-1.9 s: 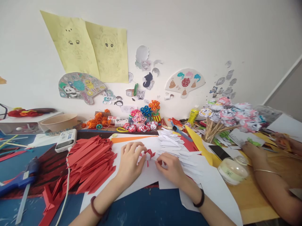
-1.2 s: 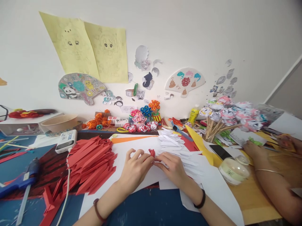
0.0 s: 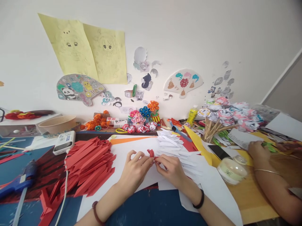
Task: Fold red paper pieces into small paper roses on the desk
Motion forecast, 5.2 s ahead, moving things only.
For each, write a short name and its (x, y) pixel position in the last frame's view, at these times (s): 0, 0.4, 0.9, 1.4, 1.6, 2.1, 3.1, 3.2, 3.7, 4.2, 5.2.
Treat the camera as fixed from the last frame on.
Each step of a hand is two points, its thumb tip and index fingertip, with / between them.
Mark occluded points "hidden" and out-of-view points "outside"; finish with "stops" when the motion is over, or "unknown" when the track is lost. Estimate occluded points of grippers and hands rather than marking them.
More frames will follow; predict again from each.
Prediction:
red and white paper rose: (151, 155) (151, 156) (149, 156) (149, 158) (149, 158) (151, 158) (153, 159) (154, 159) (152, 157) (152, 159) (149, 163)
left hand: (151, 162)/(154, 159) (149, 162)/(154, 160) (151, 164)/(153, 164) (150, 167)/(151, 171) (150, 167)/(152, 170) (151, 164)/(152, 166) (152, 164)/(153, 167) (153, 165)/(154, 169) (149, 159)/(149, 161) (150, 159)/(151, 163) (147, 156)/(146, 159)
right hand: (158, 161)/(155, 163) (157, 162)/(154, 161) (158, 164)/(152, 164) (158, 165)/(153, 165) (158, 164)/(152, 166) (158, 162)/(154, 165) (159, 162)/(158, 166) (160, 162)/(158, 166) (157, 161)/(158, 164) (156, 164)/(155, 165) (155, 168)/(154, 172)

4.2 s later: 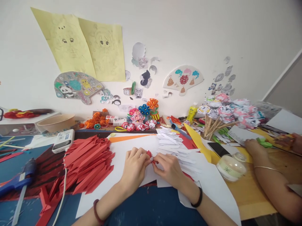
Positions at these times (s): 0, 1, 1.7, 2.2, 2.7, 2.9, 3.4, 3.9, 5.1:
red and white paper rose: (150, 156) (148, 161) (147, 163) (149, 162) (148, 157) (148, 156) (148, 154) (149, 153) (154, 150)
left hand: (148, 157)/(149, 161) (146, 154)/(145, 157) (145, 155)/(146, 158) (147, 157)/(147, 161) (147, 161)/(151, 153) (146, 162)/(147, 150) (147, 159)/(149, 150) (144, 159)/(149, 147) (144, 153)/(138, 158)
right hand: (154, 161)/(154, 163) (153, 165)/(153, 169) (150, 166)/(149, 171) (150, 169)/(151, 170) (151, 164)/(155, 160) (153, 163)/(155, 159) (153, 160)/(151, 152) (152, 158)/(150, 149) (154, 155)/(153, 143)

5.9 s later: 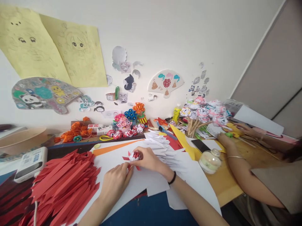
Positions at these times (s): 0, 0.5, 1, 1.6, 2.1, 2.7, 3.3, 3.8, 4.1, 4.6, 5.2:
red and white paper rose: (134, 156) (137, 160) (137, 161) (137, 162) (138, 163) (139, 161) stops
left hand: (130, 168)/(127, 172) (132, 169)/(130, 176) (133, 171)/(130, 176) (131, 171)/(130, 176) (130, 172)/(130, 177) (132, 172)/(131, 177) (132, 172)/(131, 177) (132, 170)/(132, 167) (135, 171)/(132, 169) (132, 170)/(131, 171) (134, 170)/(132, 168)
right hand: (130, 165)/(133, 156) (133, 165)/(135, 159) (133, 165)/(133, 157) (133, 167)/(133, 159) (133, 172)/(133, 160) (135, 168)/(135, 161) (136, 168)/(135, 160) (137, 166)/(133, 154) (134, 169)/(134, 154) (134, 169)/(134, 156) (137, 164)/(134, 154)

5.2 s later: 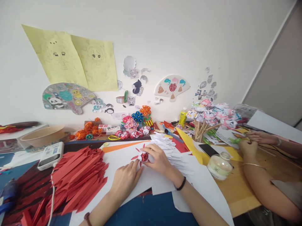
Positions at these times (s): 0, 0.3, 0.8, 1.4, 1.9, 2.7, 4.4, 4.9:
left hand: (140, 166)/(138, 165) (133, 160)/(134, 158) (138, 163)/(138, 161) (135, 162)/(137, 164) (138, 165)/(141, 164) (135, 164)/(138, 160) (138, 167)/(136, 172) (140, 169)/(137, 174)
right hand: (143, 160)/(140, 150) (149, 158)/(139, 149) (151, 163)/(138, 151) (150, 153)/(144, 149) (142, 163)/(141, 158) (147, 161)/(139, 152) unknown

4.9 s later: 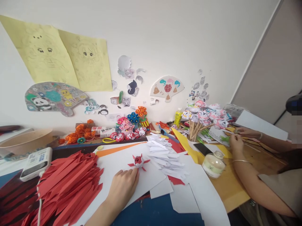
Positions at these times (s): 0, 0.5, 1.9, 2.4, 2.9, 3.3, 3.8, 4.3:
left hand: (137, 172)/(134, 178) (128, 166)/(128, 167) (132, 167)/(130, 173) (133, 164)/(130, 162) (132, 166)/(133, 167) (133, 169)/(132, 174) (134, 170)/(133, 176) (135, 171)/(134, 176)

